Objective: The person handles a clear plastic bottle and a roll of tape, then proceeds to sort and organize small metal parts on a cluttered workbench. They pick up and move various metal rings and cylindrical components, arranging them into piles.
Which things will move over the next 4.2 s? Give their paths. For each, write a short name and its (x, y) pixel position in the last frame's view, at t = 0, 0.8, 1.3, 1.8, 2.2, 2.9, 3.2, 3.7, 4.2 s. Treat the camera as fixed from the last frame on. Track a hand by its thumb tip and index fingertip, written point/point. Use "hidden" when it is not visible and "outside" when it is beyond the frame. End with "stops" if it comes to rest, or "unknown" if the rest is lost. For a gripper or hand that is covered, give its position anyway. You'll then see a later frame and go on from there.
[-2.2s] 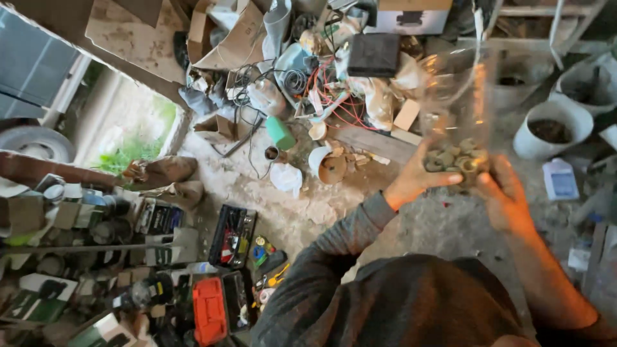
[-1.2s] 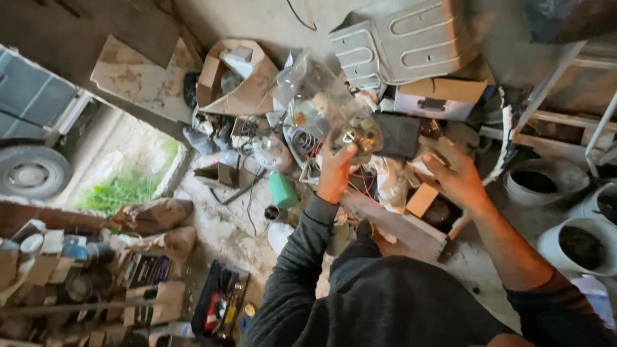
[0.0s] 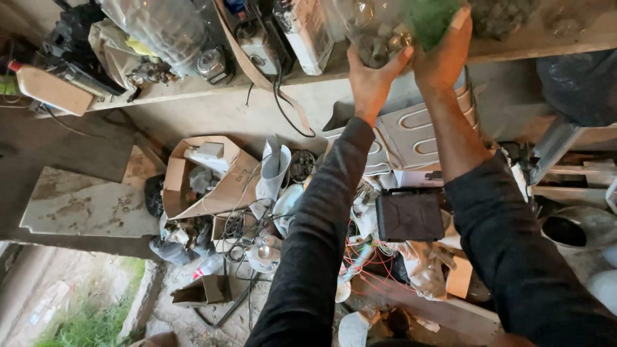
clear plastic bottle with metal parts: (376, 24) (384, 19) (387, 13) (387, 18) (389, 19) hidden hidden hidden hidden
green plastic bottle: (431, 19) (437, 21) (441, 19) (443, 21) (443, 22) (443, 22) (443, 22) hidden hidden
left hand: (404, 54)/(372, 36) (412, 34)/(367, 19) (411, 33)/(363, 11) (405, 36)/(365, 20) (406, 52)/(373, 30) (365, 327)/(363, 316) (440, 290)/(435, 280) outside outside
right hand: (420, 41)/(465, 5) (442, 39)/(473, 7) (451, 34)/(475, 3) (451, 39)/(477, 6) (459, 45)/(473, 7) outside/(530, 346) outside outside unknown

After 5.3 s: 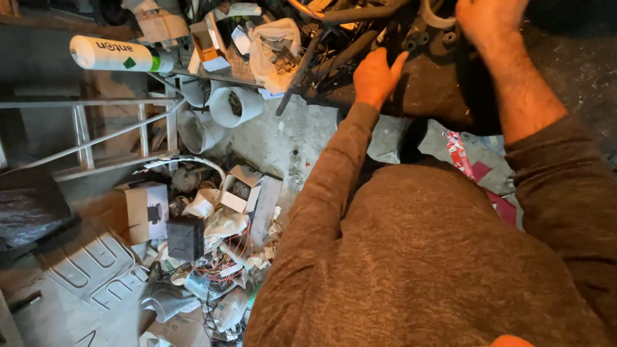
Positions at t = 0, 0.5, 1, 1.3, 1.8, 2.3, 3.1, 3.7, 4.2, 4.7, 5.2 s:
small cylindrical bushing: (410, 44) (410, 44) (410, 44) (416, 48) (427, 54) (420, 57) (442, 68) (450, 73) (464, 70) (543, 58) (544, 58)
small cylindrical bushing: (423, 39) (423, 39) (423, 39) (427, 42) (433, 48) (426, 49) (462, 74) (462, 76) (485, 76) (562, 59) (560, 61)
small cylindrical bushing: hidden (407, 60) (407, 60) (407, 60) (407, 60) (407, 60) (407, 60) (407, 60) (407, 60) (407, 60) (432, 67)
left hand: (403, 53)/(386, 58) (356, 34)/(353, 38) (351, 39)/(343, 40) (390, 68)/(381, 67) (429, 62)/(424, 42) (418, 67)/(414, 46) (442, 78)/(441, 60) (446, 81)/(453, 61) (453, 62)/(468, 70) (540, 69)/(545, 46) (460, 63)/(460, 45)

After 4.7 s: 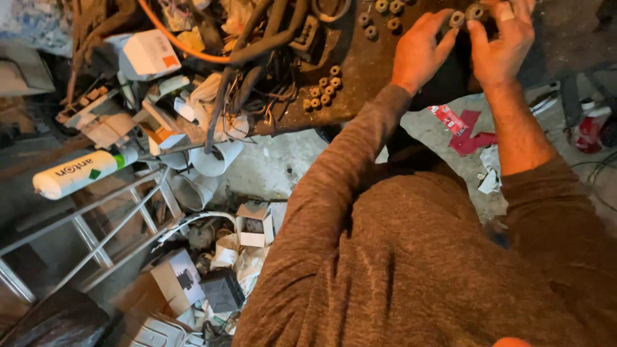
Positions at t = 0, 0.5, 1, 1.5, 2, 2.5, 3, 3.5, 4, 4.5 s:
small cylindrical bushing: (335, 70) (359, 69) (386, 67) (417, 65) (490, 25) (484, 19) stops
bunch of small metal rings: (330, 85) (330, 85) (330, 85) (330, 85) (330, 85) (330, 85) (330, 85) (320, 88) (321, 84) (345, 68)
bunch of small metal rings: (315, 100) (315, 100) (315, 100) (315, 100) (315, 100) (315, 100) (315, 100) (320, 101) (321, 96) (336, 87)
left hand: (456, 32)/(452, 10) (379, 57)/(371, 42) (348, 54)/(351, 58) (410, 58)/(418, 76) (389, 105)/(384, 103) (326, 110)/(319, 108) (322, 111)/(296, 83) (318, 98)/(313, 84) (325, 97)/(315, 83) (326, 92)/(315, 80)
right hand: (476, 29)/(485, 9) (445, 64)/(452, 46) (390, 87)/(389, 73) (415, 75)/(422, 56) (485, 35)/(501, 15) (485, 48)/(503, 21) (335, 101)/(329, 77) (327, 92)/(315, 85) (329, 92)/(320, 85) (328, 88)/(312, 75)

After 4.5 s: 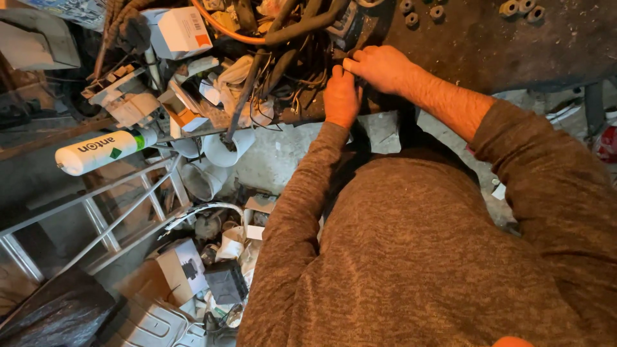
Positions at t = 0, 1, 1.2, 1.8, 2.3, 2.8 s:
bunch of small metal rings: (386, 60) (453, 22) (459, 22) (457, 21) (457, 21) hidden
bunch of small metal rings: (374, 79) (416, 54) (435, 40) (432, 39) (426, 41) (426, 41)
left hand: (362, 85)/(352, 71) (417, 61)/(410, 41) (437, 52)/(430, 26) (414, 53)/(415, 32) (422, 48)/(412, 31) (409, 70)/(392, 48)
right hand: (366, 80)/(351, 66) (448, 36)/(462, 21) (467, 43)/(483, 15) (464, 23)/(480, 14) outside (476, 10)/(459, 1)

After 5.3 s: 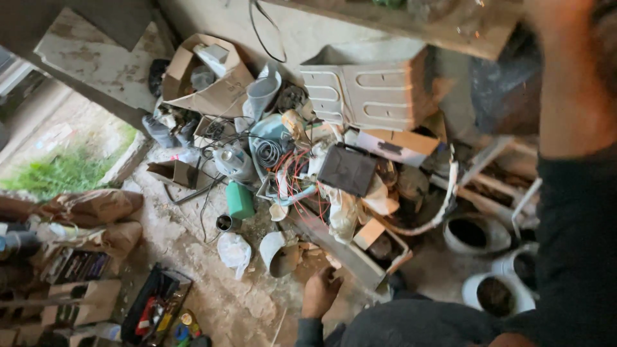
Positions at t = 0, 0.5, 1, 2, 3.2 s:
left hand: (341, 280)/(334, 271) (372, 344)/(378, 330) outside outside outside
right hand: (462, 39)/(470, 28) outside outside outside outside

